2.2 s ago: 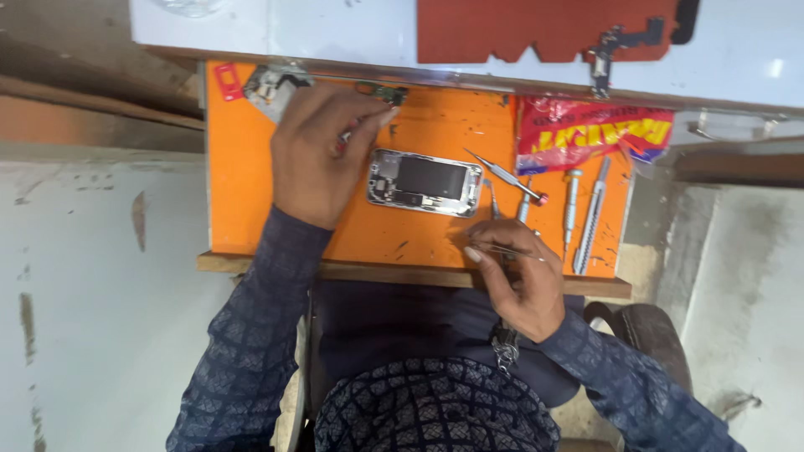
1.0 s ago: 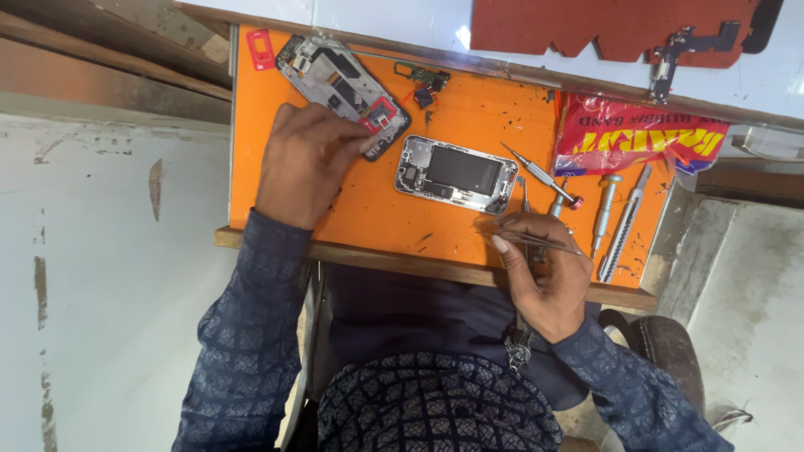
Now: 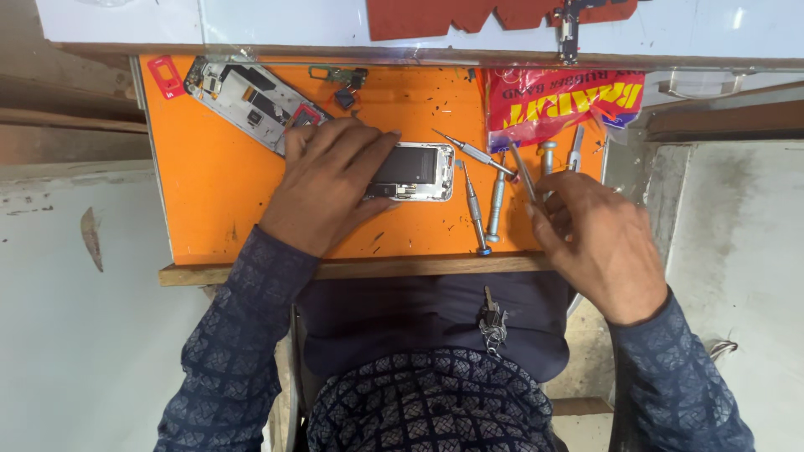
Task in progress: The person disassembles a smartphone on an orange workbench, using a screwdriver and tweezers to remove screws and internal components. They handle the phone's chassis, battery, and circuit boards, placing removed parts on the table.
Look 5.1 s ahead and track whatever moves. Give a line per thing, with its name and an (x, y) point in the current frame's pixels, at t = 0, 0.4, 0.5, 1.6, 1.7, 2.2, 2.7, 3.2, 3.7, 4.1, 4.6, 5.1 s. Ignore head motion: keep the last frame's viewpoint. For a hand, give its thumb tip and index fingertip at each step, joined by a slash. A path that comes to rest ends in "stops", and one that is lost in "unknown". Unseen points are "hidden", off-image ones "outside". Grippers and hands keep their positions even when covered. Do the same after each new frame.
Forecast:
open phone chassis with black battery: (402, 172) (398, 177) (404, 178) (451, 191) (454, 194) (453, 197) (453, 203) (453, 202) (454, 202) (391, 174) (396, 169) (398, 182)
metal tweezers: (526, 180) (507, 200) (510, 199) hidden hidden hidden hidden hidden hidden (522, 211) hidden hidden
precision screwdriver with blue cap: (475, 211) (475, 211) (475, 211) (475, 211) (475, 211) (475, 211) (475, 211) (475, 211) (475, 211) (475, 211) (468, 196) (490, 154)
left hand: (388, 209)/(392, 136) (396, 211)/(396, 135) (401, 211)/(398, 131) (463, 233)/(438, 130) (452, 211)/(443, 130) (438, 195)/(440, 132) (438, 197)/(444, 139) (439, 198)/(444, 136) (441, 211)/(452, 149) (390, 169)/(388, 128) (410, 198)/(387, 132) (409, 215)/(401, 146)
right hand: (539, 217)/(546, 196) (525, 228)/(539, 213) (522, 225)/(538, 211) (506, 190)/(498, 151) (507, 191)/(502, 153) (505, 198)/(502, 160) (504, 210)/(504, 170) (507, 207)/(506, 172) (507, 202)/(502, 169) (524, 169)/(525, 161) (467, 213)/(495, 209) (510, 175)/(510, 162)

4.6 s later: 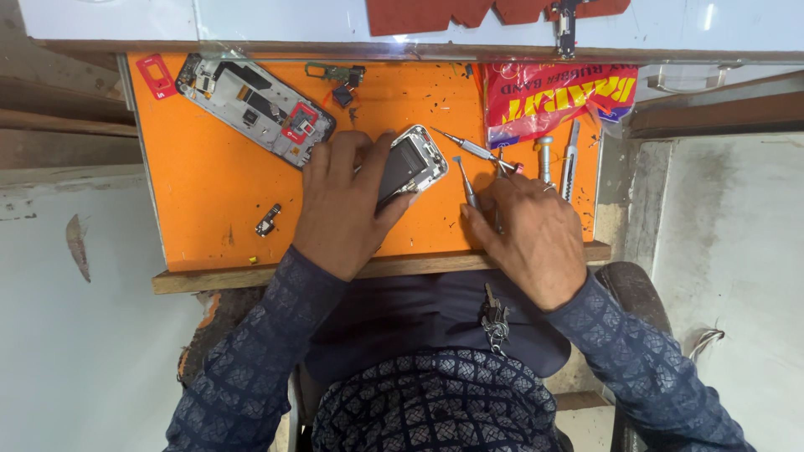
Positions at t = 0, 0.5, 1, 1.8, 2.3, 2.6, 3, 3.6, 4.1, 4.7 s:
precision screwdriver with blue cap: (471, 197) (493, 156) (458, 150) (428, 142) (422, 148) (410, 158) stops
left hand: (409, 200)/(386, 133) (409, 216)/(400, 147) stops
right hand: (467, 213)/(495, 209) (511, 175)/(511, 162) (461, 143)/(466, 129) (453, 146)/(451, 102) (444, 153)/(444, 115) (425, 162)/(432, 131) (456, 159)/(418, 135) (432, 163)/(424, 137) (444, 162)/(422, 127) (453, 161)/(424, 129)

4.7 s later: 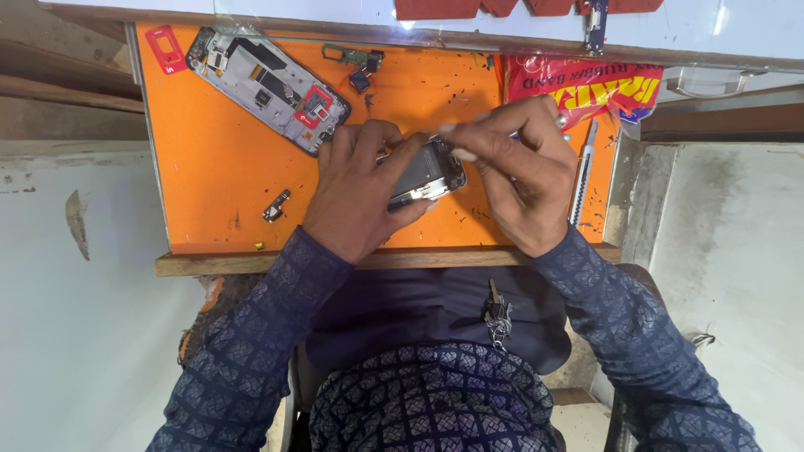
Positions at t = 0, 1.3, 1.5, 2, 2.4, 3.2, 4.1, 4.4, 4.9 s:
metal tweezers: hidden hidden hidden hidden hidden (523, 174) (543, 162) (560, 124) (508, 148)
precision screwdriver with blue cap: (455, 143) (486, 125) (480, 127) (484, 127) (497, 127) (497, 210) (487, 247) stops
left hand: (425, 209)/(423, 135) (428, 211)/(421, 133) (434, 211)/(421, 132) (432, 204)/(418, 133) (431, 189)/(421, 142) (425, 182)/(422, 150) stops
right hand: (474, 153)/(451, 117) (485, 136)/(500, 87) (480, 137)/(490, 83) (479, 141)/(496, 85) (483, 136)/(510, 89) (485, 224)/(487, 199) (553, 193)/(555, 169) (536, 134)/(538, 127) (495, 149)/(508, 141)

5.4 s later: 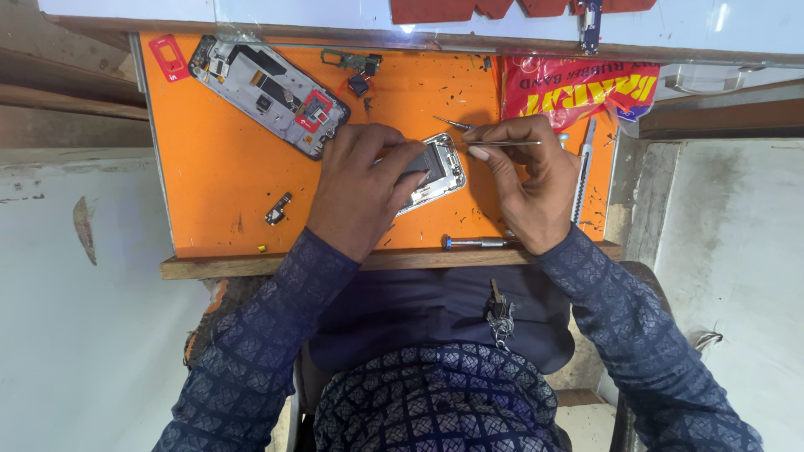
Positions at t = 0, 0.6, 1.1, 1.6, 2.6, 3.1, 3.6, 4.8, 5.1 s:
metal tweezers: (498, 143) (500, 143) (499, 144) (497, 155) (524, 139) (523, 139) (547, 124) hidden hidden
precision screwdriver with blue cap: (485, 242) (485, 242) (485, 242) (485, 242) (485, 242) (485, 242) (485, 242) (512, 159) (486, 165)
left hand: (419, 182)/(417, 149) (419, 182)/(416, 150) (418, 182)/(416, 150) (419, 175)/(417, 155) (318, 119)/(313, 109) (332, 122)/(331, 109) (358, 134)/(351, 124) (422, 206)/(420, 146) (422, 207)/(420, 146)
right hand: (480, 148)/(494, 138) (485, 146)/(499, 138) (483, 149)/(497, 140) (475, 164)/(492, 150) (498, 143)/(523, 136) (496, 146)/(521, 140) (544, 150)/(547, 130) (506, 167)/(518, 143) (495, 170)/(490, 141)

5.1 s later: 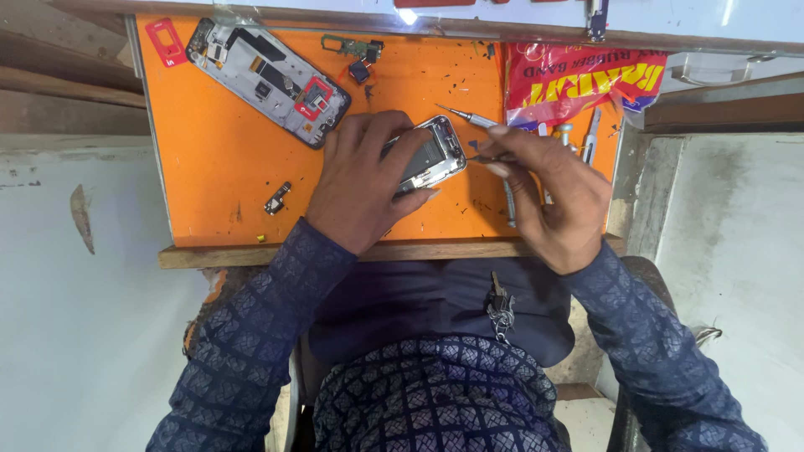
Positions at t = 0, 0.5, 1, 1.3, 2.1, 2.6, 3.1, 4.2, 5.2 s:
precision screwdriver with blue cap: (494, 156) (490, 156) (478, 161) (473, 160) (481, 158) (489, 157) (487, 160) (481, 161) (494, 151)
left hand: (425, 199)/(425, 136) (426, 199)/(426, 135) (426, 199)/(424, 133) (425, 199)/(424, 135) (426, 198)/(425, 134) (425, 201)/(425, 136) (431, 201)/(439, 167) (436, 194)/(436, 174) (437, 188)/(434, 156)
right hand: (503, 161)/(499, 131) (495, 163)/(491, 136) (471, 179)/(478, 142) (500, 167)/(470, 137) (506, 168)/(477, 124) (523, 175)/(487, 124) (486, 161)/(480, 127) (500, 162)/(473, 127) (498, 161)/(495, 111)

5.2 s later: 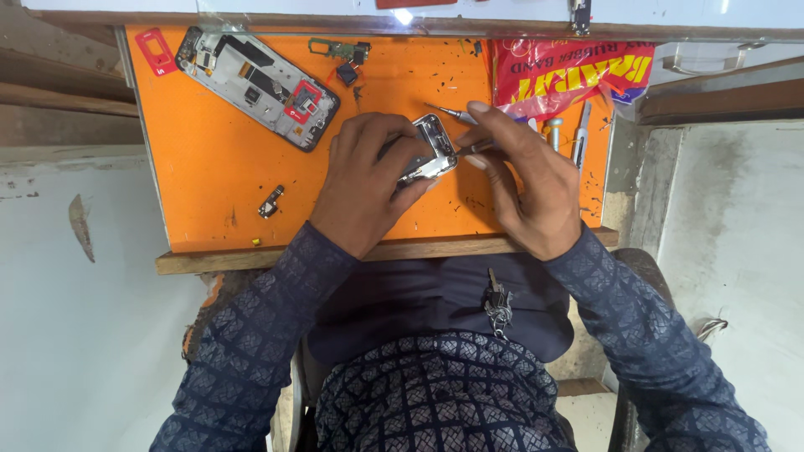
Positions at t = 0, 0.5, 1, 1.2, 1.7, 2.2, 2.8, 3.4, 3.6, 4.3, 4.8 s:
precision screwdriver with blue cap: (480, 146) (483, 140) (485, 139) (484, 140) (478, 142) (480, 143) (504, 128) (491, 138) (490, 137) (501, 132) (486, 141)
left hand: (428, 185)/(424, 154) (427, 185)/(426, 160) (431, 180)/(429, 156) (431, 178)/(429, 154) (435, 175)/(434, 154) (426, 171)/(429, 157) (435, 170)/(437, 153) (429, 171)/(433, 152) (431, 170)/(435, 149) (425, 173)/(435, 152) (425, 173)/(432, 156)
right hand: (487, 157)/(480, 106) (484, 150)/(488, 97) (486, 149)/(491, 97) (484, 149)/(491, 97) (477, 151)/(484, 102) (477, 152)/(487, 102) (499, 136)/(526, 85) (484, 148)/(499, 96) (484, 148)/(501, 94) (495, 140)/(523, 90) (484, 151)/(494, 99)

